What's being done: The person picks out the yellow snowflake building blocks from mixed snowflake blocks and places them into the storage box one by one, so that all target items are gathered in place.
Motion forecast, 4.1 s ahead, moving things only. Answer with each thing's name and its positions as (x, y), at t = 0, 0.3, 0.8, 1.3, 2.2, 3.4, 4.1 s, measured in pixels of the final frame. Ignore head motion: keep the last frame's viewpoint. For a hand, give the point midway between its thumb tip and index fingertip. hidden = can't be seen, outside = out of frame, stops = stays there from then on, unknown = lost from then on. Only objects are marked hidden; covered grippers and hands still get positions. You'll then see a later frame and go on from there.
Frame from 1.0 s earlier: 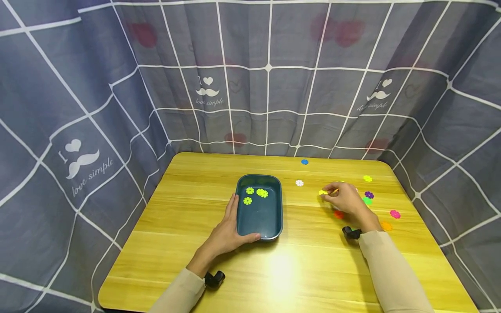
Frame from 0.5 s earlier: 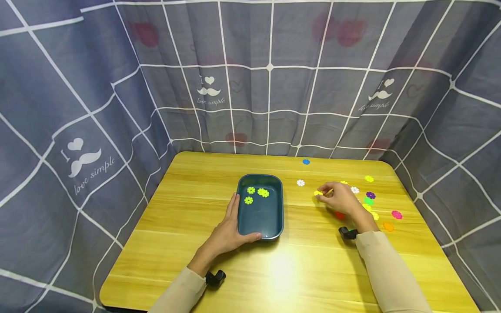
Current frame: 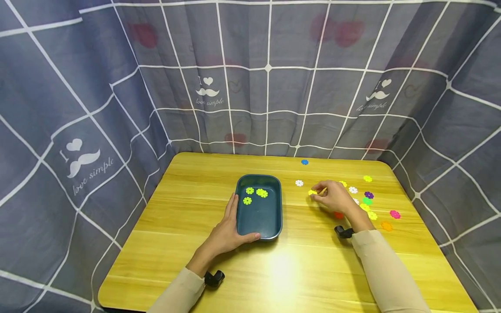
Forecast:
yellow snowflake block: (312, 192) (308, 191) (302, 191) (296, 191) (281, 188) (267, 188) (261, 189)
right hand: (311, 195) (307, 194) (300, 194) (293, 193) (280, 192) (265, 191) (259, 192)

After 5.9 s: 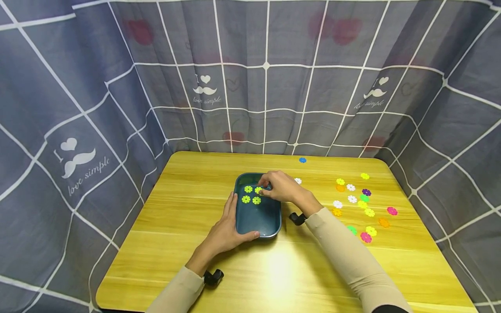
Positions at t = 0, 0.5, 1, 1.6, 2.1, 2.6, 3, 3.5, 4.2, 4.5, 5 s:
right hand: (257, 191) (264, 188) (273, 186) (281, 185) (287, 184) (296, 181) (303, 179) (313, 180) (327, 183) (332, 184) (330, 186)

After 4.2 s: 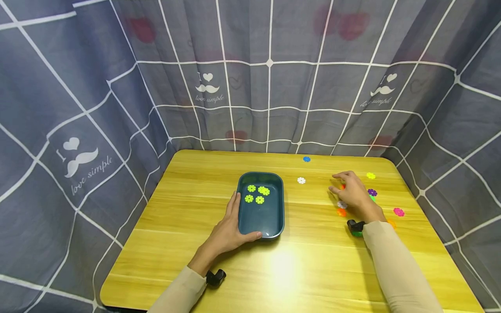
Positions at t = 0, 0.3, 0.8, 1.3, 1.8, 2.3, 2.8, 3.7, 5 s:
yellow snowflake block: (345, 181) (345, 181) (342, 182) (339, 182) (335, 183) (334, 185) (332, 186) stops

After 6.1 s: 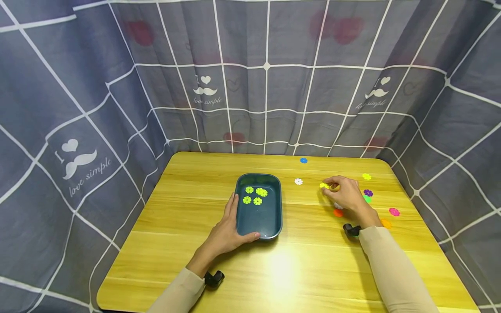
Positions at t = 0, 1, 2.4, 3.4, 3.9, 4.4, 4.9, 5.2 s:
yellow snowflake block: (324, 185) (316, 187) (298, 189) (284, 192) (278, 194) (274, 194) (270, 194) (269, 205)
right hand: (323, 187) (315, 189) (296, 191) (282, 194) (275, 196) (271, 196) stops

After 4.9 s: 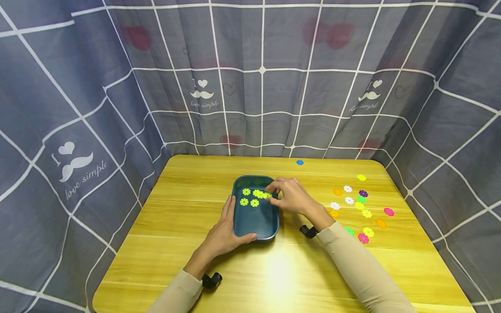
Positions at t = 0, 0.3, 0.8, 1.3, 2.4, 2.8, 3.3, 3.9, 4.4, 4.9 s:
yellow snowflake block: (267, 196) (266, 206) stops
right hand: (265, 197) (264, 198) (266, 199) (276, 201) (319, 215) (339, 221) (361, 228) (366, 233) stops

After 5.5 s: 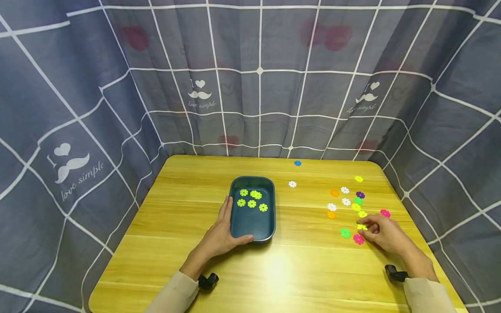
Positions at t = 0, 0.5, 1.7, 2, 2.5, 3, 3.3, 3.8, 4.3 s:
yellow snowflake block: (362, 227) (358, 222) (348, 217) (345, 217) (337, 215) (330, 213) (326, 212) (319, 212) (313, 211)
right hand: (359, 231) (355, 228) (345, 223) (342, 222) (335, 219) (328, 217) (324, 216) (317, 215) (312, 215)

